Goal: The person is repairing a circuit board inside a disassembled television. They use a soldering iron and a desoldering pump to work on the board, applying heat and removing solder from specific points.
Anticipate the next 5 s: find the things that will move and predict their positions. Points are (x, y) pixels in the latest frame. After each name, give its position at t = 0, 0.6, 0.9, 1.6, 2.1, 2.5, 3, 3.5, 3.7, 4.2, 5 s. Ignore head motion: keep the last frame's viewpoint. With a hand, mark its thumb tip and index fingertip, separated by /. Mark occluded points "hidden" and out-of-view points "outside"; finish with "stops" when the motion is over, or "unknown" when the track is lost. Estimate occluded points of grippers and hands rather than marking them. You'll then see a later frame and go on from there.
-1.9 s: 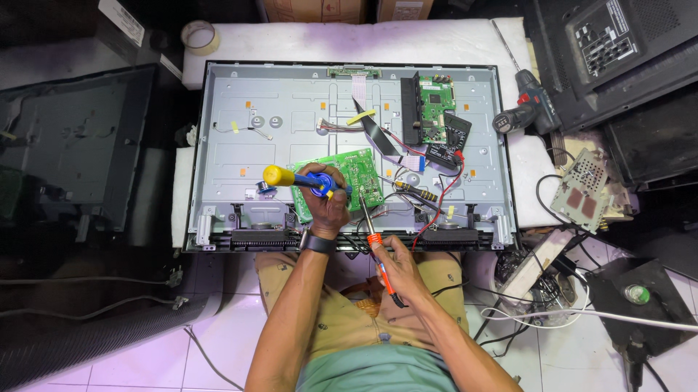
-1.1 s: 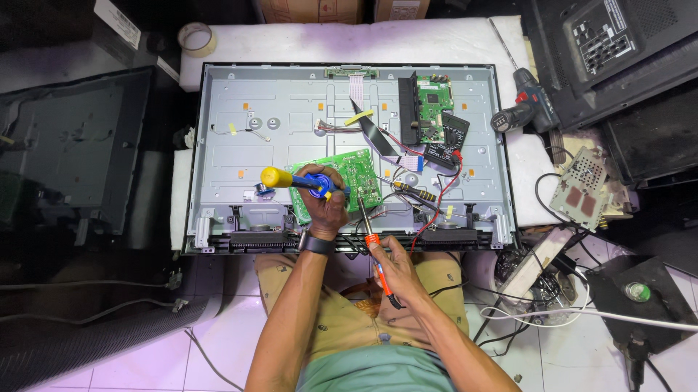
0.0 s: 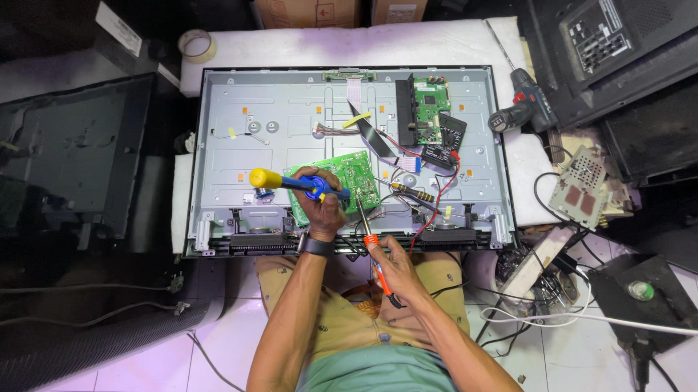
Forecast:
blue and yellow desoldering pump: (309, 186) (315, 180) (297, 187) (306, 184) (310, 181) (327, 212) (289, 225) (349, 328) (352, 337) (369, 362) (360, 304)
orange soldering iron: (372, 244) (369, 244) (364, 244) (360, 246) (362, 246) (387, 262) (399, 265) (416, 264) (422, 272) (426, 281) (480, 227)
left hand: (332, 195)/(314, 170) (338, 188)/(320, 164) (317, 195)/(299, 171) (326, 192)/(308, 167) (332, 191)/(317, 166) (356, 214)/(335, 190) (316, 225)/(303, 222) (347, 337)/(346, 325) (346, 345)/(346, 332) (368, 368)/(378, 346) (383, 339)/(367, 297)
right hand: (372, 244)/(371, 251) (369, 246)/(368, 252) (363, 247)/(363, 252) (359, 248)/(359, 254) (359, 249)/(359, 254) (386, 265)/(383, 267) (397, 269)/(397, 273) (421, 274)/(411, 264) (429, 279)/(413, 275) (431, 290)/(419, 288) (482, 238)/(472, 231)

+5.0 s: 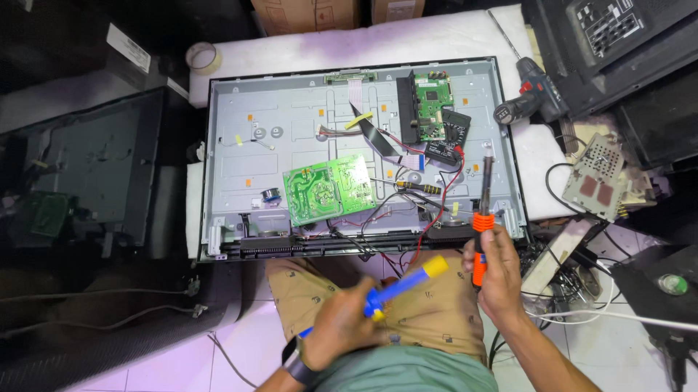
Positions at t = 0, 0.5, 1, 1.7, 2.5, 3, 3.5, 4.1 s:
blue and yellow desoldering pump: (365, 304) (281, 182) (288, 177) (280, 176) (310, 173) (318, 175) (327, 183) (325, 185)
orange soldering iron: (483, 223) (452, 256) (407, 240) (401, 228) (401, 277) (410, 276) (407, 256) (397, 247)
large green circuit board: (329, 189) (329, 189) (329, 189) (329, 189) (336, 188) (342, 193) (348, 200) (348, 197)
left hand: (390, 339)/(372, 297) (294, 160)/(288, 162) (304, 156)/(296, 155) (299, 156)/(289, 153) (336, 197)/(302, 160) (343, 203)/(312, 171) (350, 212)/(321, 175) (346, 206)/(319, 173)
right hand: (486, 234)/(476, 228) (456, 263)/(439, 259) (379, 264)/(392, 244) (370, 252)/(385, 233) (390, 303)/(392, 290) (410, 286)/(408, 295) (406, 263)/(405, 264) (399, 253)/(398, 257)

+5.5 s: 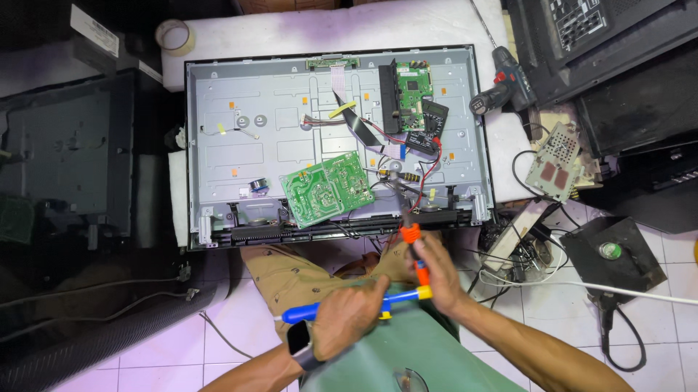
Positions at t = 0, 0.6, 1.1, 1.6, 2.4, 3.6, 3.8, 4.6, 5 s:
blue and yellow desoldering pump: (356, 305) (341, 267) (288, 222) (296, 240) (298, 237) (303, 198) stops
orange soldering iron: (411, 234) (399, 209) (373, 225) (373, 229) (376, 230) (369, 228) stops
left hand: (369, 298)/(377, 292) (360, 273)/(338, 268) (312, 218)/(297, 217) (311, 246)/(302, 239) (318, 233)/(309, 224) (319, 192)/(312, 190) (321, 193)/(315, 191) (327, 193)/(318, 190) (327, 194)/(320, 190)
right hand: (417, 243)/(407, 247) (398, 217)/(395, 219) (375, 229)/(374, 235) (374, 234)/(373, 238) (376, 235)/(376, 239) (372, 235)/(371, 238) stops

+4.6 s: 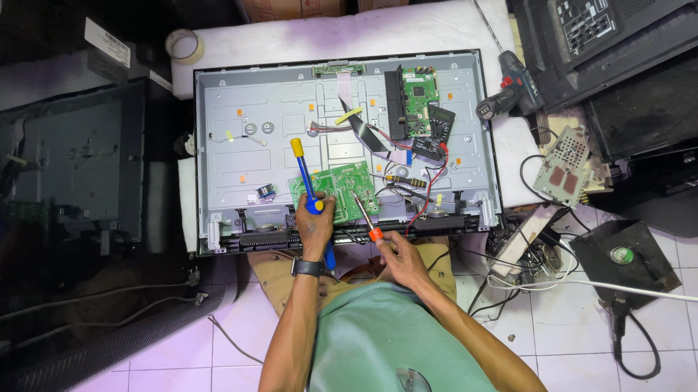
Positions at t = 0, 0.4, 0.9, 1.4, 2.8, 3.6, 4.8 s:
blue and yellow desoldering pump: (312, 203) (313, 203) (315, 204) (316, 203) (324, 220) (324, 219) (249, 317)
left hand: (335, 199)/(326, 196) (334, 200)/(328, 196) (337, 201)/(329, 198) (337, 201)/(329, 197) (334, 228)/(327, 211) (336, 227)/(325, 211) (273, 298)/(275, 304)

